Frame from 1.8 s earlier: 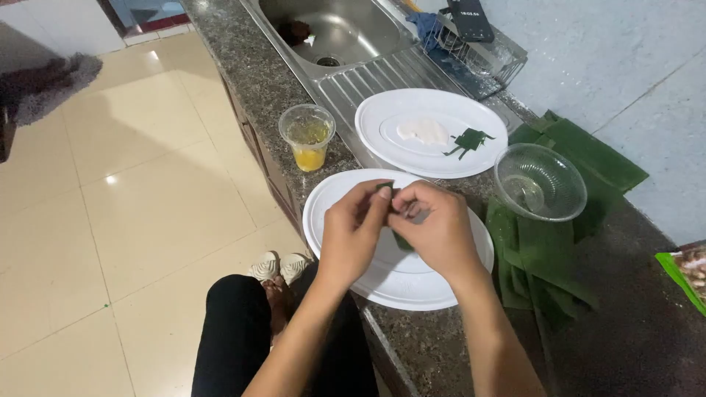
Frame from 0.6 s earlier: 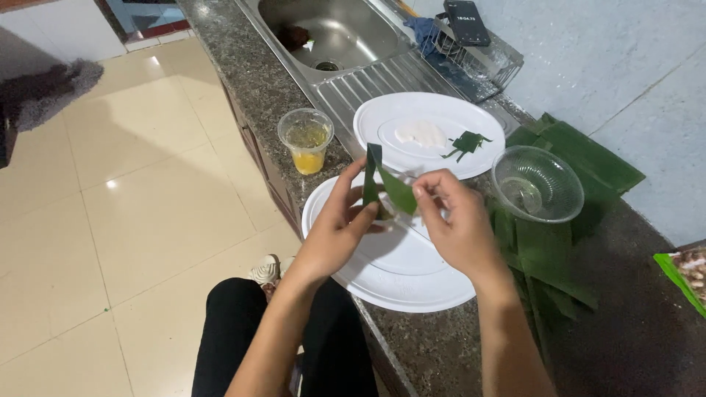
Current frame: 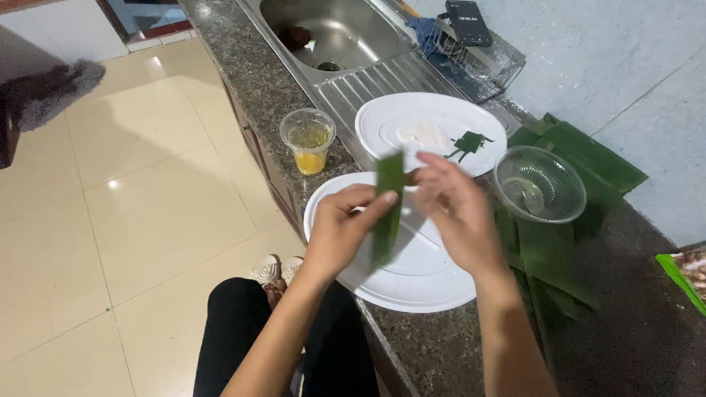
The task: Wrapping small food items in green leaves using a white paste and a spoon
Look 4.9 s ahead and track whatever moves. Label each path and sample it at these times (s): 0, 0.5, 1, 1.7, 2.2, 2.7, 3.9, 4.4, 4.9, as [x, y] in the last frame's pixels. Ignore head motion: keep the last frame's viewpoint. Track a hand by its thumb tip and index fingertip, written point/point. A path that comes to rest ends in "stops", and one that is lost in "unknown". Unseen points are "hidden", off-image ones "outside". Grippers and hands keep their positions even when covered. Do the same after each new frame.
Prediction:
green banana leaf strip: [387, 207] [377, 211] [389, 211] [386, 222] [383, 218] [379, 198] [379, 210] [351, 220] [366, 207]
left hand: [397, 198]/[395, 207] [384, 201]/[379, 170] [388, 204]/[378, 208] [393, 207]/[393, 219] [392, 204]/[397, 215] [399, 210]/[400, 207] [391, 233]/[393, 221] [393, 225]/[392, 218] [381, 226]/[384, 220]
right hand: [414, 195]/[416, 161] [393, 218]/[382, 227] [400, 213]/[396, 218] [404, 212]/[400, 231] [406, 204]/[388, 216] [400, 218]/[395, 218] [406, 226]/[391, 226] [398, 216]/[382, 223] [400, 222]/[394, 231]

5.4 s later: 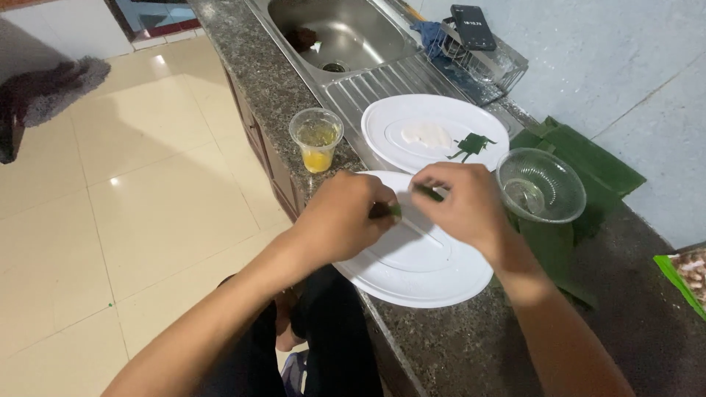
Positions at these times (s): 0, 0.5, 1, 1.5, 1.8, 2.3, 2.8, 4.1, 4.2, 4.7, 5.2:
green banana leaf strip: [384, 211] [365, 241] [371, 235] [366, 236] [368, 242] [372, 236] [387, 237] stops
green banana leaf strip: [428, 193] [488, 177] [452, 193] [422, 200] stops
white plastic spoon: [420, 232] [420, 232] [420, 232] [420, 232] [397, 226] [417, 219] [525, 185] [390, 220] [390, 221] [395, 224] [398, 226]
left hand: [391, 224]/[396, 207] [382, 240]/[391, 203] [367, 238]/[368, 229] [353, 238]/[354, 217] [349, 238]/[351, 230] [352, 229]/[357, 217] [359, 231]/[359, 220] [365, 235]/[368, 222] stops
right hand: [411, 192]/[410, 190] [477, 154]/[482, 151] [460, 167]/[467, 163] [430, 225]/[435, 212] [416, 241]/[409, 226] [431, 235]/[422, 226] [550, 187]/[545, 183] [434, 230]/[424, 227] [431, 232]/[423, 229] [435, 237]/[427, 236] [446, 233]/[438, 234]

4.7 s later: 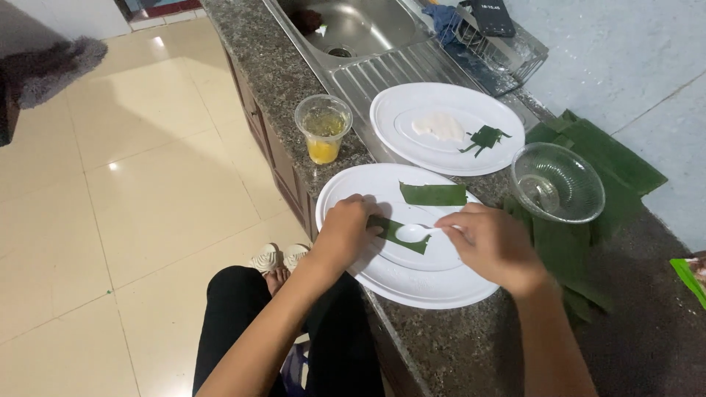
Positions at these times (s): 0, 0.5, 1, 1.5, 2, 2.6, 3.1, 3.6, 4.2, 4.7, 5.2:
white plastic spoon: [424, 230] [432, 231] [416, 239] [426, 236] [420, 230] [436, 213] [483, 186] [447, 118] [433, 119] [434, 119] [438, 120]
left hand: [374, 230]/[376, 215] [375, 230]/[376, 216] [375, 229]/[377, 217] [375, 230]/[378, 217] [376, 230]/[379, 216] [375, 229]/[378, 216] [380, 221]/[384, 208] [402, 145]/[405, 136] [401, 138]/[402, 135] stops
right hand: [447, 234]/[438, 232] [459, 230]/[449, 230] [441, 235]/[429, 233] [455, 234]/[441, 232] [450, 230]/[436, 226] [452, 218]/[442, 213] [501, 186]/[492, 179] [449, 123]/[442, 119] [436, 120]/[427, 117] [437, 119]/[430, 118] [445, 120]/[439, 120]

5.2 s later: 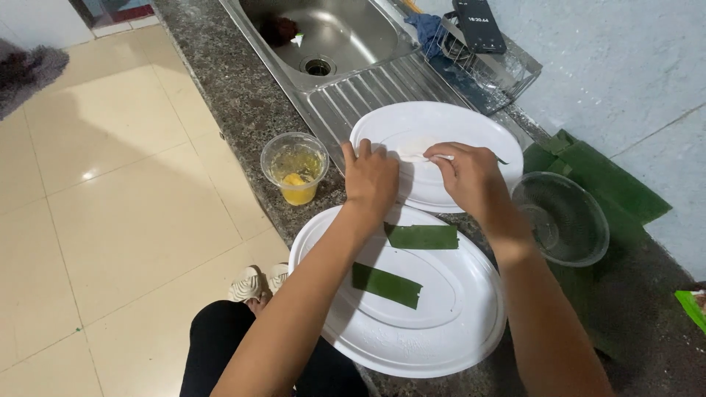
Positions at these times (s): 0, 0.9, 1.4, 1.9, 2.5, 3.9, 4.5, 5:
white plastic spoon: [426, 158] [435, 152] [462, 152] [474, 166] [448, 260] [408, 268] hidden hidden
small piece of white dough: hidden hidden hidden hidden [417, 163] [381, 195] [408, 242] [406, 278]
left hand: [381, 174]/[386, 172] [384, 169]/[388, 169] [383, 160]/[389, 160] [408, 164]/[407, 157] [413, 164]/[417, 160] [386, 198]/[383, 190] [407, 240]/[411, 229] [399, 276]/[402, 263]
right hand: [433, 156]/[427, 156] [434, 157]/[428, 152] [462, 151]/[460, 148] [470, 166]/[476, 166] [428, 262]/[423, 256] [421, 165]/[419, 151] [418, 250]/[417, 238] [407, 310]/[399, 286]

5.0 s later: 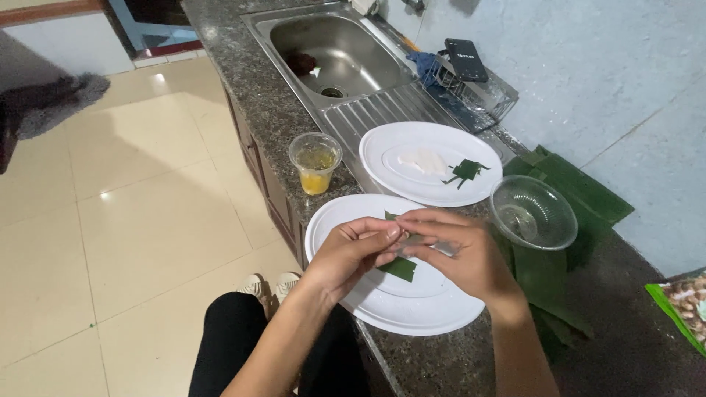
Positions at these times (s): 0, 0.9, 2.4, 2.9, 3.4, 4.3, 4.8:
left hand: [396, 234]/[399, 229] [402, 247]/[400, 235] [402, 238]/[388, 211] [407, 244]/[396, 214] [396, 233]/[394, 223] [408, 242]/[394, 216] [406, 239]/[398, 213]
right hand: [401, 249]/[395, 227] [397, 238]/[391, 234] [396, 241]/[389, 229] [395, 240]/[392, 232] [410, 228]/[405, 224] [398, 236]/[392, 228] [396, 233]/[392, 224]

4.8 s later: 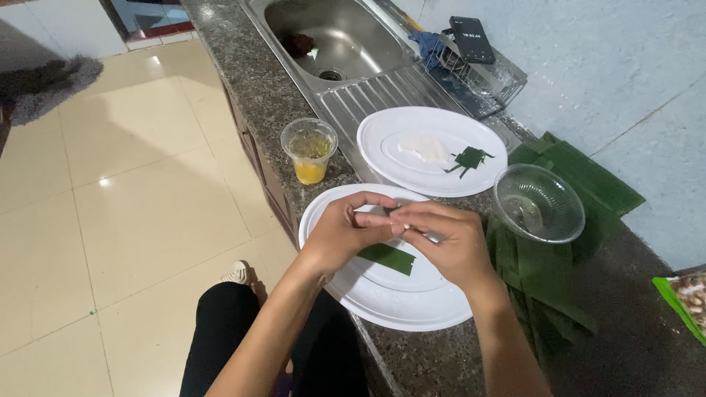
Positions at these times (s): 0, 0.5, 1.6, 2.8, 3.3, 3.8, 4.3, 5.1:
small piece of white dough: [404, 226] [396, 217] [397, 210] [402, 219] [403, 209] stops
left hand: [403, 233]/[396, 205] [387, 225]/[389, 213] [397, 218]/[393, 205] [399, 225]/[395, 211] [390, 218]/[392, 209] [398, 218]/[393, 199] [398, 225]/[396, 212] [409, 223]/[402, 209]
right hand: [393, 227]/[389, 217] [411, 219]/[404, 216] [399, 226]/[394, 205] [409, 221]/[404, 213] [411, 216]/[412, 203] [410, 228]/[408, 201] [414, 220]/[408, 216] [406, 222]/[403, 202]

